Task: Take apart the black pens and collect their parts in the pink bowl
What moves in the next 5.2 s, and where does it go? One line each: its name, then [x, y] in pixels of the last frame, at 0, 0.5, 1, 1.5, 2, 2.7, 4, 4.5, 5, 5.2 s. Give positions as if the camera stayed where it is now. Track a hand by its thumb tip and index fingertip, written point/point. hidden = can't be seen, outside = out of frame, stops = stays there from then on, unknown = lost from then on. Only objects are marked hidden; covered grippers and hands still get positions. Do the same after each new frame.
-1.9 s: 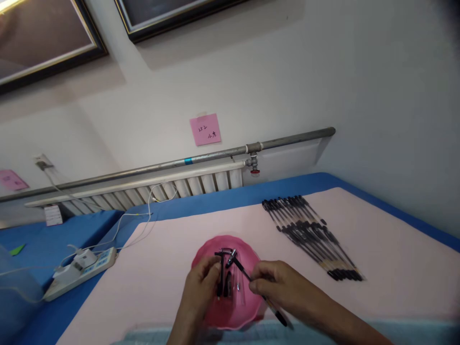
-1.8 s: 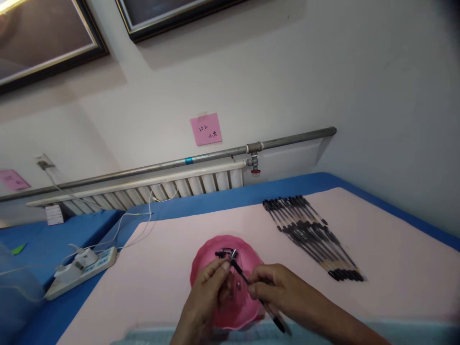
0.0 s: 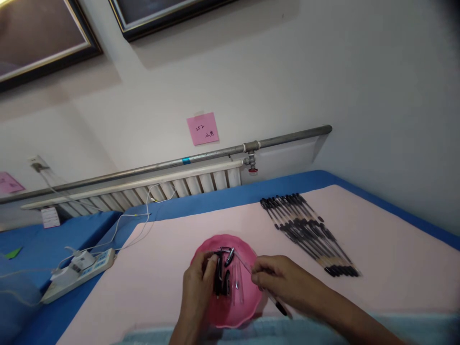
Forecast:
black pen with clear barrel: [262, 284] [255, 260] [255, 259] [254, 257] [254, 255] [253, 269] hidden hidden hidden hidden
left hand: [217, 255]/[217, 257] [258, 292]/[248, 299] [247, 274]/[249, 291] [253, 281]/[246, 294] [244, 270]/[257, 294] [221, 266]/[217, 281] [225, 259]/[233, 257] [205, 253]/[201, 254] [225, 260]/[232, 262] [222, 257]/[229, 259]
right hand: [257, 278]/[259, 287] [252, 252]/[257, 261] [253, 250]/[256, 259] [250, 253]/[256, 263] [251, 251]/[254, 263] [248, 266]/[257, 277] [260, 305]/[258, 310] [262, 300]/[261, 307] [252, 307]/[255, 307] [247, 305]/[251, 301]

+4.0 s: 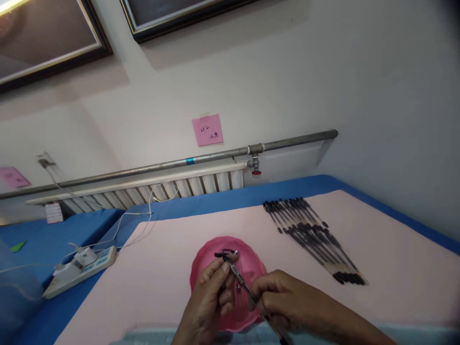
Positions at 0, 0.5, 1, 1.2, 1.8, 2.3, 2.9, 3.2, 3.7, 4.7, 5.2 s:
black pen with clear barrel: [256, 301] [263, 303] [254, 307] [254, 306] [250, 304] [247, 303] [253, 308] [255, 297] [253, 310] [255, 260] [259, 258]
left hand: [230, 261]/[236, 259] [209, 254]/[204, 255] [230, 261]/[236, 264] [226, 259]/[233, 261] [223, 257]/[230, 258] [224, 257]/[230, 258] [214, 252]/[214, 261] [214, 254]/[206, 251] [208, 250]/[203, 263] [265, 293]/[258, 301] [251, 274]/[260, 295]
right hand: [265, 309]/[262, 314] [266, 304]/[266, 312] [256, 311]/[259, 311] [251, 308]/[256, 304] [248, 300]/[256, 305] [246, 303]/[250, 307] [250, 311]/[253, 306] [251, 298]/[255, 298] [255, 312]/[258, 313] [249, 260]/[254, 272] [255, 252]/[257, 266]

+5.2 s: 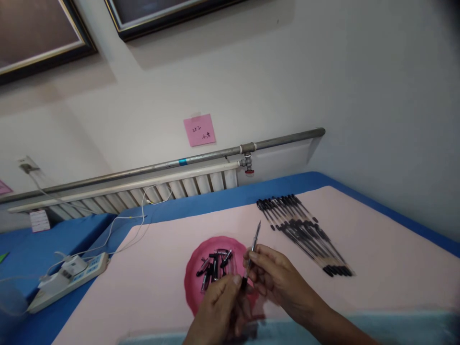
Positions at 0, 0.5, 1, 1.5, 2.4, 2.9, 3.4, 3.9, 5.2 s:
black pen with clear barrel: [251, 257] [249, 256] [250, 255] [244, 294] [235, 282] hidden hidden hidden hidden
black pen with clear barrel: hidden hidden hidden hidden hidden hidden hidden [254, 305] [244, 301]
right hand: [246, 251]/[249, 264] [244, 252]/[248, 267] [245, 252]/[248, 263] [243, 295]/[246, 302] [251, 267]/[246, 268] unknown

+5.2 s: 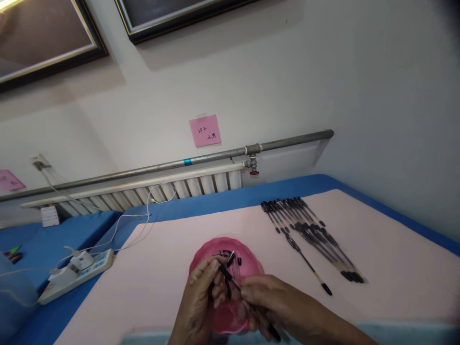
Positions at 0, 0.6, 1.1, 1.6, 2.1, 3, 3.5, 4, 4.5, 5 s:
black pen with clear barrel: [249, 303] [247, 305] [245, 306] [254, 304] [257, 304] [255, 268] [256, 262] [257, 259] [260, 262] [252, 311]
left hand: [220, 259]/[226, 260] [219, 260]/[226, 261] [219, 259]/[224, 261] [211, 257]/[205, 256] [189, 248]/[192, 253] [260, 297]/[250, 303] [251, 276]/[260, 302] [255, 278]/[255, 294] [235, 266]/[241, 280] [232, 267]/[228, 280]
right hand: [243, 296]/[245, 311] [243, 302]/[249, 313] [246, 309]/[251, 311] [251, 303]/[255, 300] [258, 304]/[255, 306] [252, 264]/[257, 270] [251, 257]/[256, 267] [252, 256]/[257, 265] [255, 259]/[260, 267] [251, 311]/[253, 314]

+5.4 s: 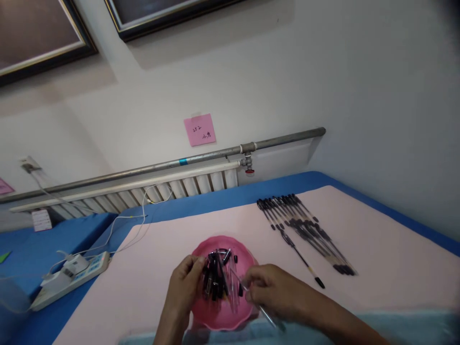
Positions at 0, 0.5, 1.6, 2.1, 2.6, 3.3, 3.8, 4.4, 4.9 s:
black pen with clear barrel: [253, 298] [235, 285] hidden hidden hidden hidden hidden hidden hidden
black pen with clear barrel: [303, 260] [303, 260] [250, 300] [256, 298] [248, 300] [238, 301] [243, 302] [248, 297] [251, 299]
left hand: [206, 254]/[201, 269] [208, 265]/[212, 262] [227, 259]/[233, 265] [202, 260]/[199, 258] [222, 259]/[231, 258] [216, 257]/[223, 257] [218, 258]/[224, 258] [221, 257]/[222, 267] [204, 252]/[198, 257]
right hand: [252, 297]/[247, 298] [250, 266]/[247, 271] [258, 310]/[250, 309] [256, 296]/[251, 295] [250, 301]/[250, 301] [239, 294]/[244, 307] [241, 303]/[246, 302] [247, 300]/[249, 296] [249, 304]/[251, 298]

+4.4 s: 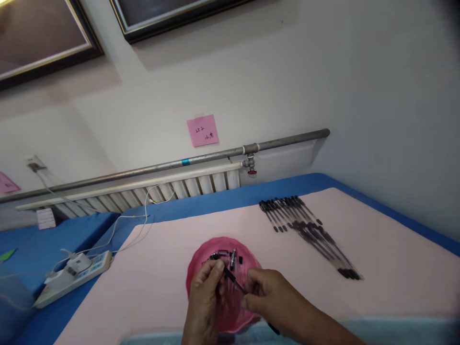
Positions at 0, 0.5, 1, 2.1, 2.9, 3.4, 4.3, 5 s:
black pen with clear barrel: [251, 300] [254, 302] [249, 304] [253, 264] [254, 260] [255, 257] [246, 311] [239, 285]
left hand: [223, 259]/[224, 268] [206, 253]/[201, 258] [232, 265]/[228, 275] [257, 295]/[253, 303] [257, 285]/[253, 295] [251, 282]/[249, 293] [222, 259]/[223, 275] [202, 253]/[204, 262]
right hand: [250, 303]/[252, 298] [251, 307]/[253, 301] [246, 307]/[249, 304] [245, 261]/[253, 272] [248, 256]/[253, 265] [249, 255]/[252, 264] [245, 318]/[249, 316] [250, 271]/[244, 266]

